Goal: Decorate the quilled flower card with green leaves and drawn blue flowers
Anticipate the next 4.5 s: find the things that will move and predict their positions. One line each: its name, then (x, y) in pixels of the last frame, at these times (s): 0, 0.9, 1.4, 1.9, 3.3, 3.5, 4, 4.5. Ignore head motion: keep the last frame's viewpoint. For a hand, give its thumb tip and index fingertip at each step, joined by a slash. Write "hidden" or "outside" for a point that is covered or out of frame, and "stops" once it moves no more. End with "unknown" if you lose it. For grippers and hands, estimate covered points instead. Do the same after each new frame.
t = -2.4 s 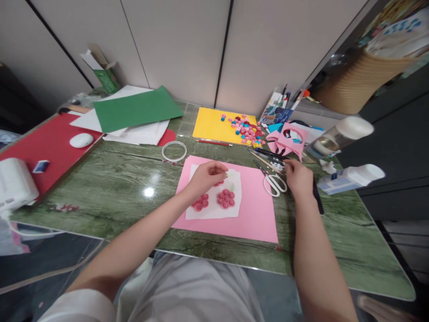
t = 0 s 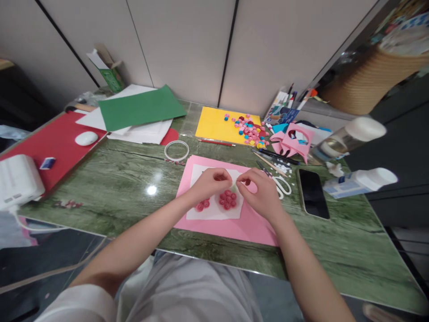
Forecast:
left hand: (228, 184)/(230, 186) (229, 186)/(230, 188) (230, 188)/(230, 189) (229, 188)/(230, 190) (229, 185)/(229, 186) (229, 184)/(228, 185) (230, 183)/(229, 184) (237, 188)/(234, 190)
right hand: (242, 184)/(239, 185) (237, 187)/(235, 188) (237, 188)/(236, 190) (242, 187)/(241, 190) (287, 169)/(283, 165) (289, 170)/(285, 165) (294, 166)/(289, 162) (241, 183)/(240, 180)

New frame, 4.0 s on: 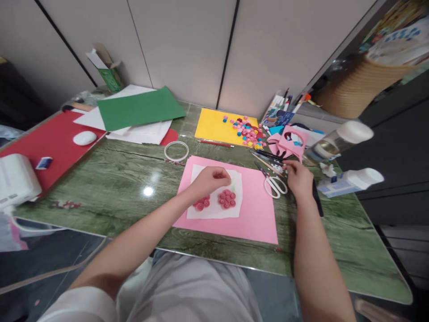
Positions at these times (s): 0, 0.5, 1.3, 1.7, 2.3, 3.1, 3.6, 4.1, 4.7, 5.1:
small pale green paper leaf: (233, 186) (236, 186) (247, 174) (244, 179) (232, 185) (231, 183) (230, 185) stops
left hand: (229, 183)/(228, 184) (237, 187)/(234, 189) (230, 175)/(231, 177) (219, 208)/(233, 203) (217, 212)/(228, 203) (218, 208)/(228, 203) stops
right hand: (290, 166)/(285, 163) (240, 182)/(239, 179) (248, 174)/(248, 175) (248, 177)/(247, 179) (231, 179)/(232, 183) (233, 179)/(233, 181) (232, 180)/(232, 183) (231, 180)/(232, 183) stops

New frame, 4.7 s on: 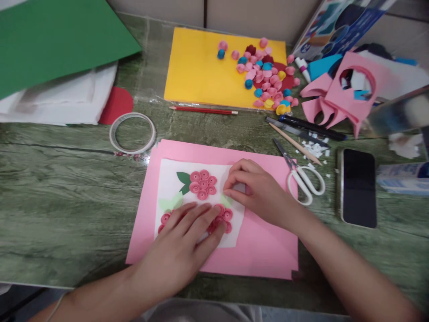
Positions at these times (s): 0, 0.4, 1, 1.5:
right hand: (228, 191)/(228, 194) (227, 192)/(228, 193) (229, 185)/(228, 182) (225, 200)/(223, 184)

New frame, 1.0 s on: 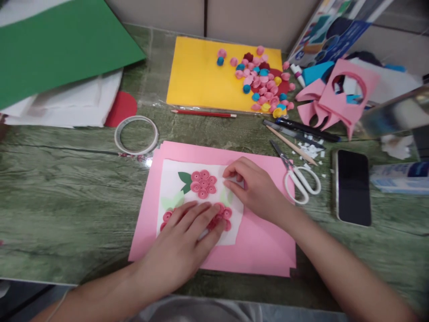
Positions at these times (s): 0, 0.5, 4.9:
right hand: (229, 184)/(227, 181) (224, 198)/(222, 183) unknown

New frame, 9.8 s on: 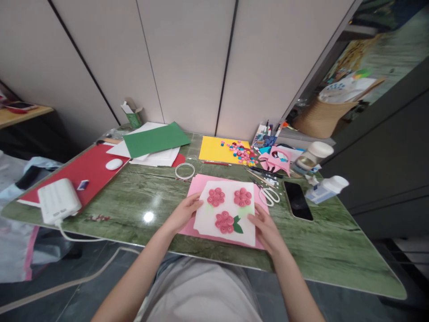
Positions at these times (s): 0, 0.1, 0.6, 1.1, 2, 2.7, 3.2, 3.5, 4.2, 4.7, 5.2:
white card with pink quilled flowers: (226, 211) (229, 214) (226, 212) (226, 212) (214, 204) stops
left hand: (205, 202)/(209, 195) (207, 204)/(211, 197) (210, 208)/(212, 198) (210, 209)/(211, 199) (226, 234)/(227, 219) (224, 231)/(227, 219) (229, 226)/(230, 214) stops
right hand: (249, 215)/(247, 203) (245, 216)/(244, 205) (241, 212)/(240, 205) (238, 215)/(240, 203) (230, 208)/(229, 206) (232, 209)/(227, 206) (230, 205)/(227, 204) (230, 205)/(227, 204) (232, 211)/(226, 208) (230, 206)/(227, 205) (230, 205)/(227, 204)

